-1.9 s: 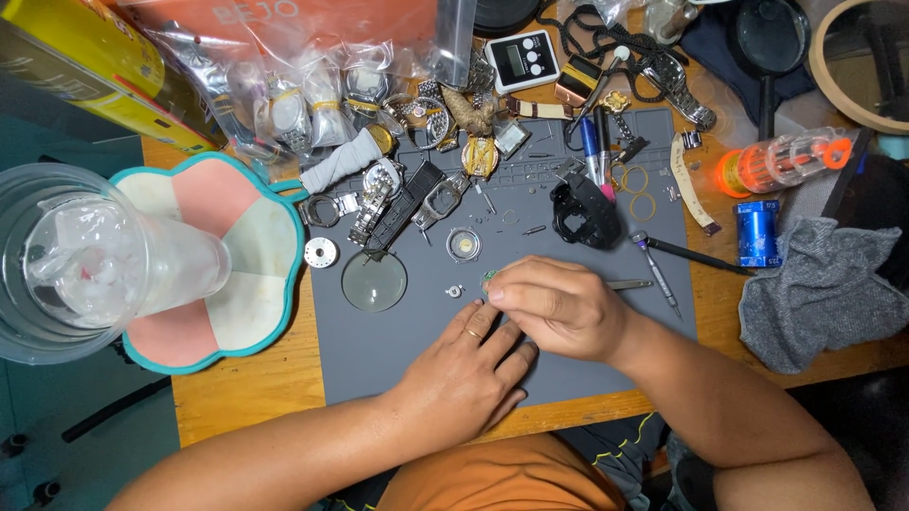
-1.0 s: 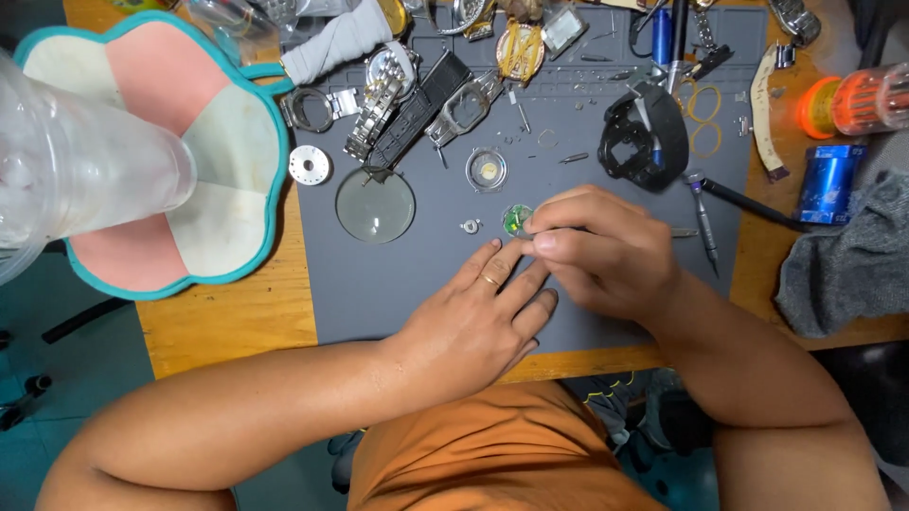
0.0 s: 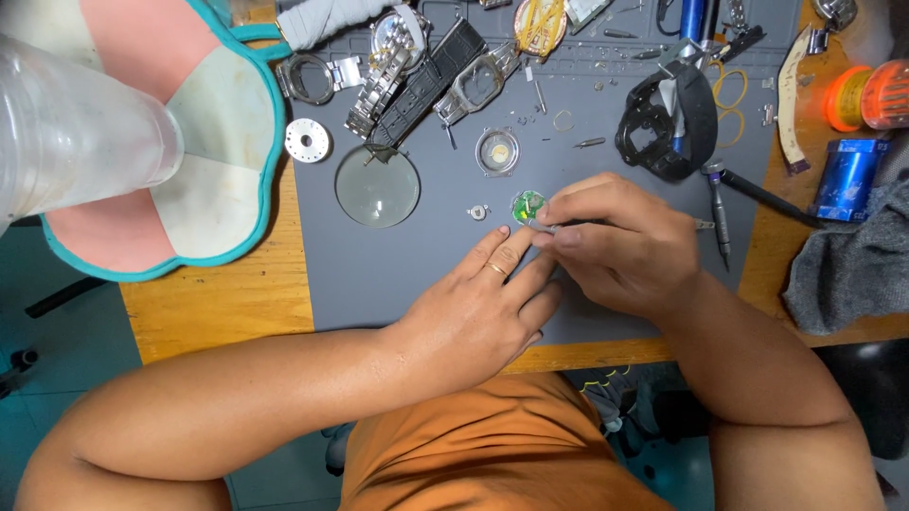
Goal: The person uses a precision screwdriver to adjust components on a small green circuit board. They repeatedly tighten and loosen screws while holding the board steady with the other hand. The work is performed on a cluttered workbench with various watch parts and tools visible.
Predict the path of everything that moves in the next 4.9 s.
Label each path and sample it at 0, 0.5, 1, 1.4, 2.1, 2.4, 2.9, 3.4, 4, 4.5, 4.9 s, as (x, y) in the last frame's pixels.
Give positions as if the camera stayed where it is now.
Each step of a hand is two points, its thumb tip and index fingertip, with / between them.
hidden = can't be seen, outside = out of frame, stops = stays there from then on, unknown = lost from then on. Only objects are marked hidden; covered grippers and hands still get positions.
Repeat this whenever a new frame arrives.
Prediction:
silver precision screwdriver with purple band: (557, 227) hidden hidden hidden hidden hidden hidden (601, 233) (590, 225) (581, 218) (696, 171)
left hand: (543, 315)/(556, 284) (564, 342)/(584, 293) (568, 354)/(596, 299) (574, 362)/(590, 310) (573, 362)/(592, 312) (569, 361)/(590, 308) (568, 360)/(586, 309) (560, 342)/(583, 289) (551, 328)/(569, 277) (547, 327)/(561, 280) (543, 226)/(531, 164)
right hand: (546, 241)/(550, 239) (585, 250)/(582, 242) (577, 253)/(589, 246) (582, 283)/(581, 277) (588, 277)/(585, 270) (582, 274)/(586, 267) (588, 270)/(583, 269) (554, 261)/(585, 247) (572, 220)/(573, 225) (575, 221)/(593, 211) (677, 181)/(818, 134)

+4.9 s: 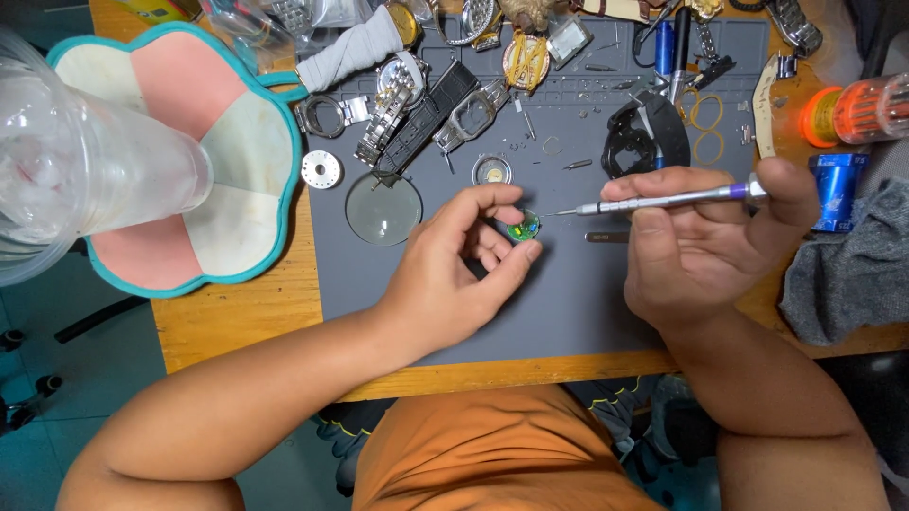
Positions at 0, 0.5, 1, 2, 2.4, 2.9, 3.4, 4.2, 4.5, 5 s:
silver precision screwdriver with purple band: (665, 200) (646, 209) (661, 207) (566, 233) (562, 232) (546, 243) (534, 242) stops
left hand: (533, 251)/(521, 197) (532, 239)/(532, 241) (492, 173)/(486, 168) (517, 254)/(507, 216) (517, 251)/(507, 216) (515, 251)/(506, 215) stops
right hand: (651, 209)/(761, 169) (626, 221)/(727, 182) (640, 222)/(748, 188) (546, 257)/(575, 214) (544, 252)/(570, 214) (535, 261)/(555, 238) (538, 268)/(550, 239) (539, 275)/(535, 256) (550, 270)/(534, 255) (535, 258)/(534, 240)

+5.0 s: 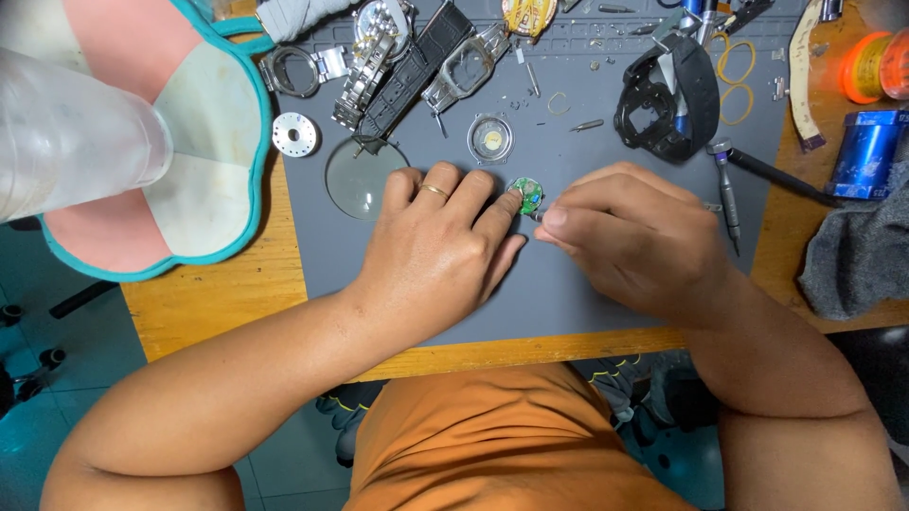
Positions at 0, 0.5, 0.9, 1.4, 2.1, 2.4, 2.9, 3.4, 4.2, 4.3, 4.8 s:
small round green circuit board (watch movement): (525, 196) (525, 198) (529, 198) (540, 205) (545, 208) (548, 213) (544, 209) (542, 206) (529, 206) (527, 207) (519, 199)
left hand: (521, 235)/(513, 191) (524, 232)/(511, 197) (517, 240)/(515, 203) (539, 252)/(528, 213) (541, 263)/(525, 223) (546, 256)/(538, 218) (546, 258)/(529, 215) (545, 254)/(532, 208) (518, 255)/(518, 214) (515, 250)/(513, 213) (508, 242)/(507, 203)
right hand: (546, 236)/(547, 216) (564, 247)/(537, 250) (552, 234)/(529, 256) (572, 272)/(550, 274) (582, 270)/(565, 265) (588, 268)/(563, 277) (561, 266)/(562, 257) (586, 265)/(563, 265) (557, 253)/(537, 257) (558, 242)/(544, 242) (554, 232)/(525, 244)

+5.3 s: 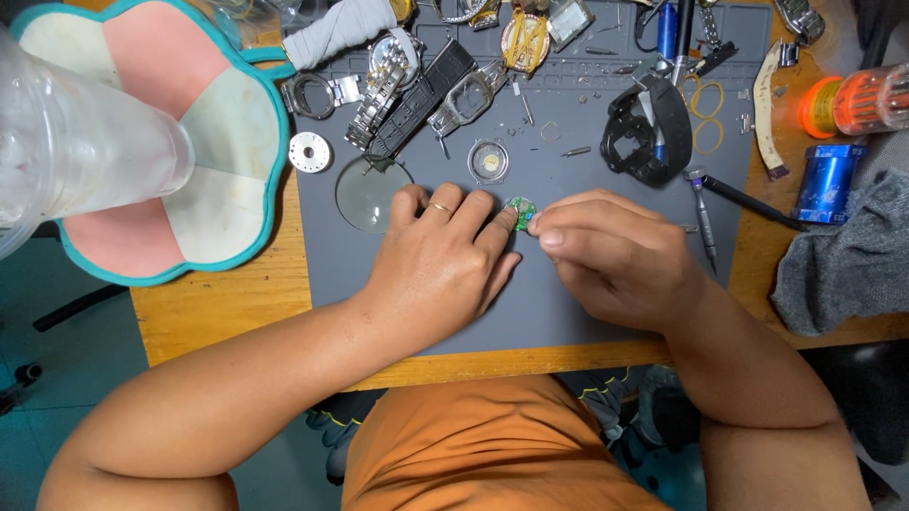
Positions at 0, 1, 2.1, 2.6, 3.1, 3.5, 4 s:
silver precision screwdriver with purple band: hidden (574, 252) (569, 224) (612, 210) (616, 219) (629, 219) (621, 224)
left hand: (509, 253)/(508, 217) (507, 252)/(506, 216) (503, 227)/(517, 215) (503, 227)/(514, 226) (507, 224)/(509, 222) (459, 167)/(455, 171) (481, 157)/(474, 163)
right hand: (548, 238)/(529, 234) (537, 233)/(539, 219) (560, 233)/(581, 206) (593, 219)/(634, 192) (585, 218)/(632, 202) stops

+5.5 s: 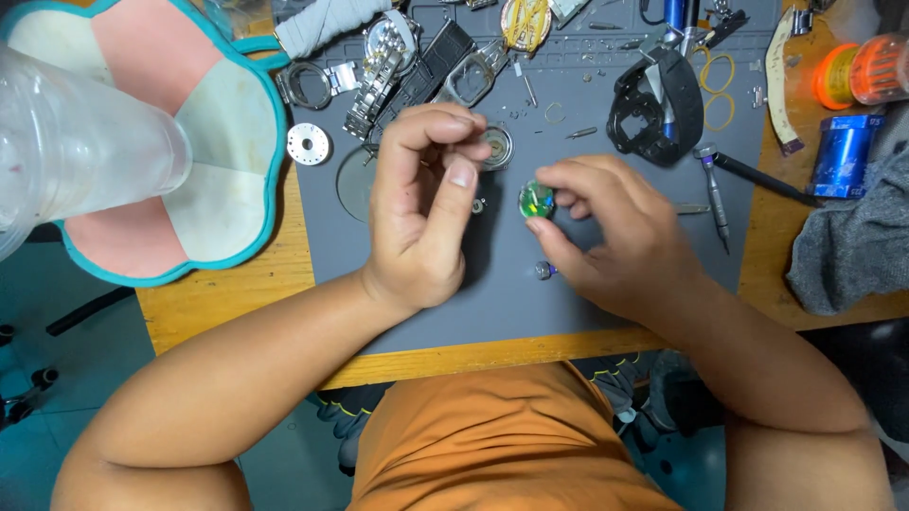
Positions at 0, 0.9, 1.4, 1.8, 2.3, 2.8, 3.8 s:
small round green circuit board (watch movement): (535, 202) (558, 215) (564, 210) (555, 212) (561, 219) (552, 208) (559, 215)
left hand: (460, 168)/(464, 134) (541, 227)/(557, 188) (549, 228)/(543, 193) (533, 220)/(532, 207) (534, 222)/(536, 205) (542, 245)/(538, 191) (536, 242)/(560, 197)
right hand: (539, 214)/(542, 176) (589, 222)/(570, 185) (568, 218)/(561, 201) (558, 224)/(564, 202) (568, 233)/(584, 231) (551, 217)/(573, 225) (560, 230)/(585, 208)

